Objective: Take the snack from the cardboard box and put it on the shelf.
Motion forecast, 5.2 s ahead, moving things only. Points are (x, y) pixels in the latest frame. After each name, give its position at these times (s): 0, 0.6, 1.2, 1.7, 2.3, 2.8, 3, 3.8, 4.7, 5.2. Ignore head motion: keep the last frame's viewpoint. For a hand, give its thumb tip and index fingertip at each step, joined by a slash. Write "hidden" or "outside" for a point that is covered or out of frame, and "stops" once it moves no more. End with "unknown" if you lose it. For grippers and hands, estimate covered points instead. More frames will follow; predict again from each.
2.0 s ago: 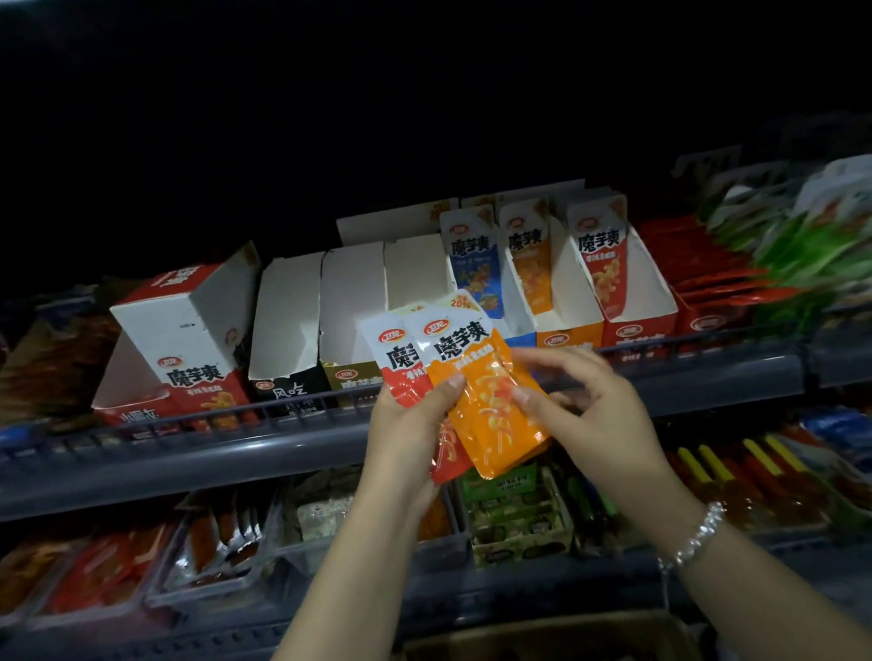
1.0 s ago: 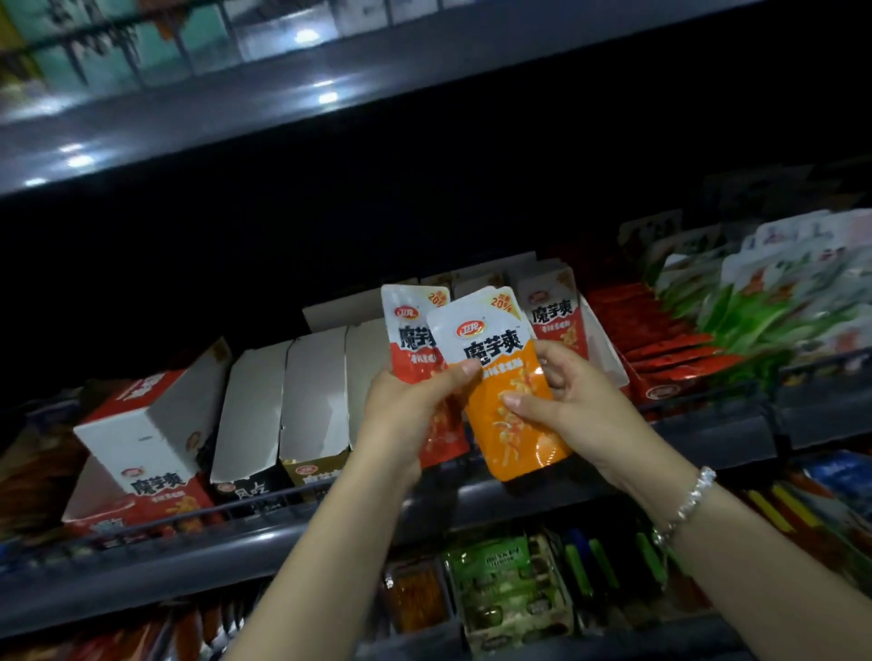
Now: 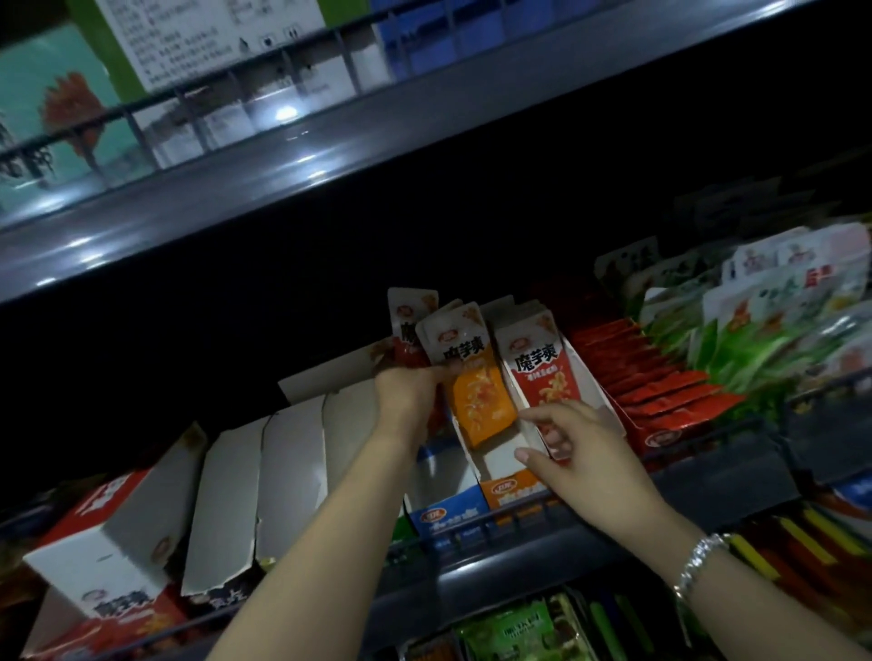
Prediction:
orange snack packets: (470, 375) (475, 395) (485, 401) stops
red snack packet: (413, 341) (424, 337) (417, 335) (404, 335) (418, 354) (524, 325) (545, 365) (547, 390) stops
left hand: (460, 359)/(437, 346) (463, 359)/(440, 337) (440, 344)/(425, 340) (430, 335)/(417, 340) (398, 325)/(415, 334) (516, 312)/(499, 306) (538, 336)/(523, 330) (507, 399)/(495, 371) outside outside
right hand: (514, 446)/(514, 402) (522, 459)/(511, 418) (523, 465)/(523, 468) (522, 469)/(524, 473) (526, 450)/(524, 416) (583, 435)/(574, 411) (586, 434)/(575, 409) (582, 471)/(572, 433) outside outside

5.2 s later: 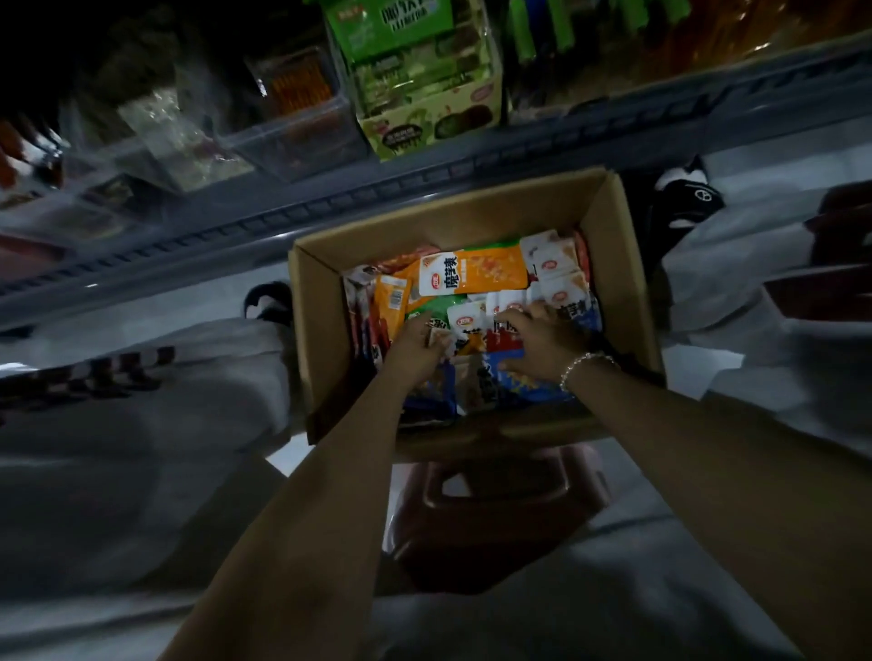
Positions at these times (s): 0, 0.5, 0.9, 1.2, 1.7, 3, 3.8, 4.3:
blue snack packets: (507, 380) (508, 372) (500, 357) (453, 313) (345, 214) hidden hidden hidden
orange snack packets: hidden hidden (449, 382) (417, 337) (324, 274) outside outside (231, 58)
left hand: (447, 334)/(429, 308) (459, 362)/(448, 350) (464, 343)/(447, 336) (420, 297)/(410, 288) (302, 222)/(302, 205) (56, 50)/outside outside outside
right hand: (497, 366)/(496, 314) (502, 353)/(512, 352) (497, 338)/(504, 334) (469, 301)/(487, 279) (406, 210)/(406, 176) outside outside outside

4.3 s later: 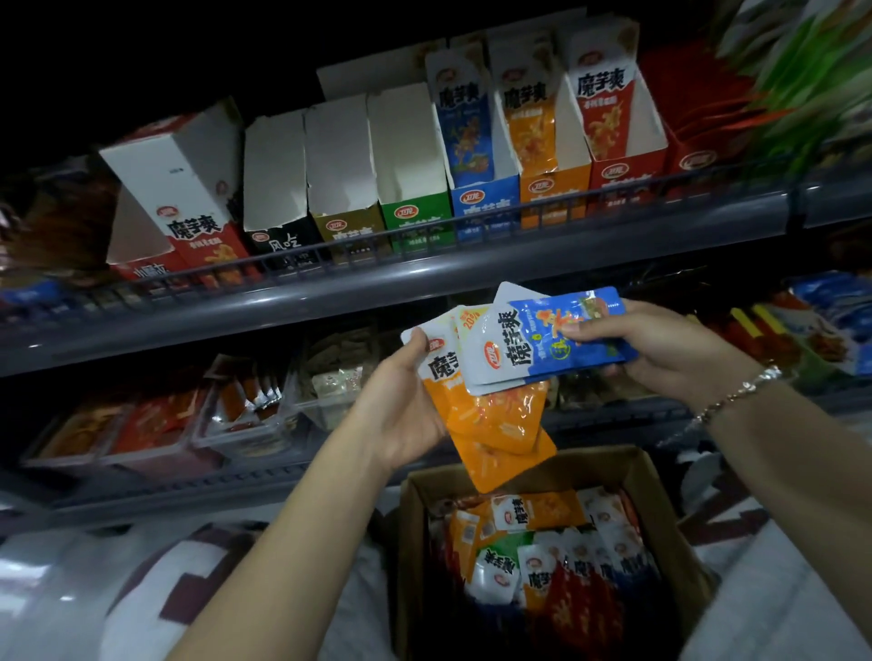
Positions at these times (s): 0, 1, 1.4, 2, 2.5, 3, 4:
blue snack packets: (545, 338) (518, 344) (485, 356) (518, 358) (512, 304) (488, 223) (468, 102)
orange snack packets: (484, 405) (481, 414) (451, 395) (450, 383) (455, 329) (417, 236) (399, 203)
left hand: (427, 331)/(476, 341) (480, 361)/(504, 356) (477, 357)/(473, 339) (478, 348)/(482, 334) (499, 323)/(494, 286) (461, 226)/(459, 193) (414, 159)/(418, 155)
right hand: (556, 333)/(555, 320) (535, 338)/(536, 320) (508, 369)/(515, 358) (522, 346)/(525, 336) (511, 289)/(531, 261) (477, 199)/(468, 174) (454, 72)/(469, 61)

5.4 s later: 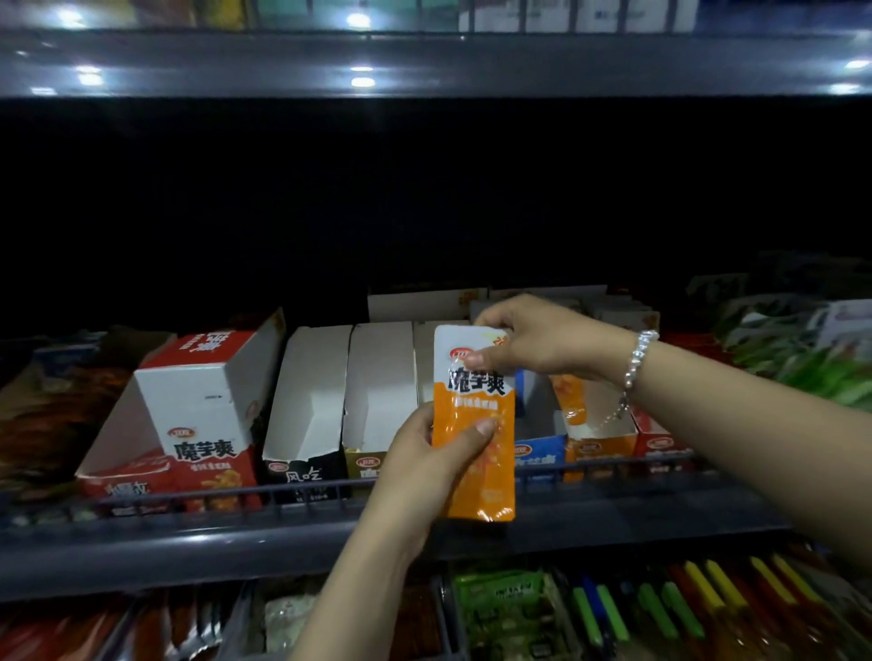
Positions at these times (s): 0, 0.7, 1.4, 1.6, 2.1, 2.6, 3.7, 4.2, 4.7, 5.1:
orange snack packets: (474, 423) (566, 384) (585, 320) (590, 322) (579, 340) (561, 369) (574, 373) stops
left hand: (494, 419)/(474, 401) (580, 402)/(547, 369) (594, 429)/(587, 428) (589, 427)/(586, 427) (586, 428)/(584, 427) (598, 439)/(587, 425) (590, 476)/(582, 436) outside outside outside
right hand: (455, 360)/(467, 353) (554, 366)/(566, 333) (580, 300)/(602, 260) (584, 296)/(616, 276) (571, 317)/(600, 303) (564, 342)/(559, 293) (585, 388)/(598, 330) outside outside outside

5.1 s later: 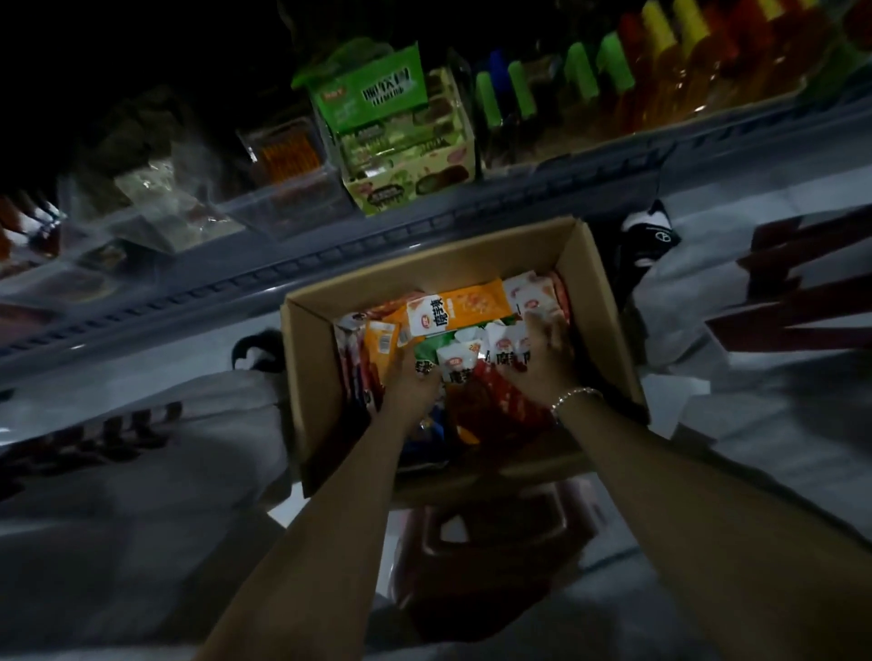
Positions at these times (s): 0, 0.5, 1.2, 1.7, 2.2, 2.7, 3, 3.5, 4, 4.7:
blue snack packets: hidden hidden (515, 360) (498, 367) (455, 332) (428, 294) (376, 224) (402, 49) outside outside
bunch of red and orange snack packets: (484, 386) (491, 382) (477, 383) (456, 379) (407, 355) (354, 335) (244, 290) (80, 100) (100, 31) outside
left hand: (441, 361)/(419, 334) (462, 357)/(452, 362) (486, 348)/(477, 350) (481, 357)/(468, 345) (428, 324)/(422, 313) (379, 274)/(407, 274) (309, 235)/(311, 221) (207, 70)/outside outside outside
right hand: (496, 367)/(528, 310) (529, 366)/(524, 324) (498, 372)/(532, 324) (492, 354)/(519, 323) (441, 314)/(458, 309) (429, 255)/(440, 261) (379, 149)/(414, 185) outside outside outside

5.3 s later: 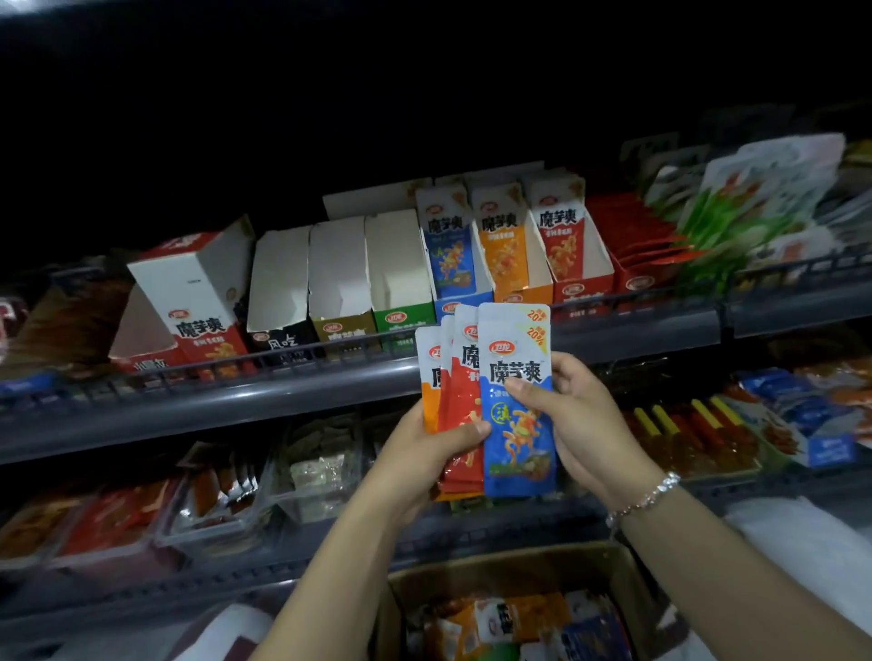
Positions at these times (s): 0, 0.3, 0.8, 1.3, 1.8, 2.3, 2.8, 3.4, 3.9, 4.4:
blue snack packets: (516, 399) (490, 357) (453, 314) (437, 284) (422, 271) (427, 266) (448, 212) (450, 243) stops
bunch of red and orange snack packets: (456, 405) (431, 364) (400, 312) (377, 287) (364, 290) (370, 296) (375, 314) stops
left hand: (495, 426)/(487, 395) (482, 387)/(477, 359) (440, 347)/(435, 317) (426, 310)/(406, 289) (404, 295)/(393, 285) (390, 284)/(393, 281) (382, 299)/(387, 297) stops
right hand: (504, 381)/(517, 361) (480, 335)/(492, 316) (451, 265)/(447, 218) (430, 271)/(439, 262) (415, 243)/(421, 242) (423, 246)/(420, 229) (440, 194)/(471, 180) (448, 223)/(445, 178) (443, 218)/(438, 181) (458, 215)/(454, 175)

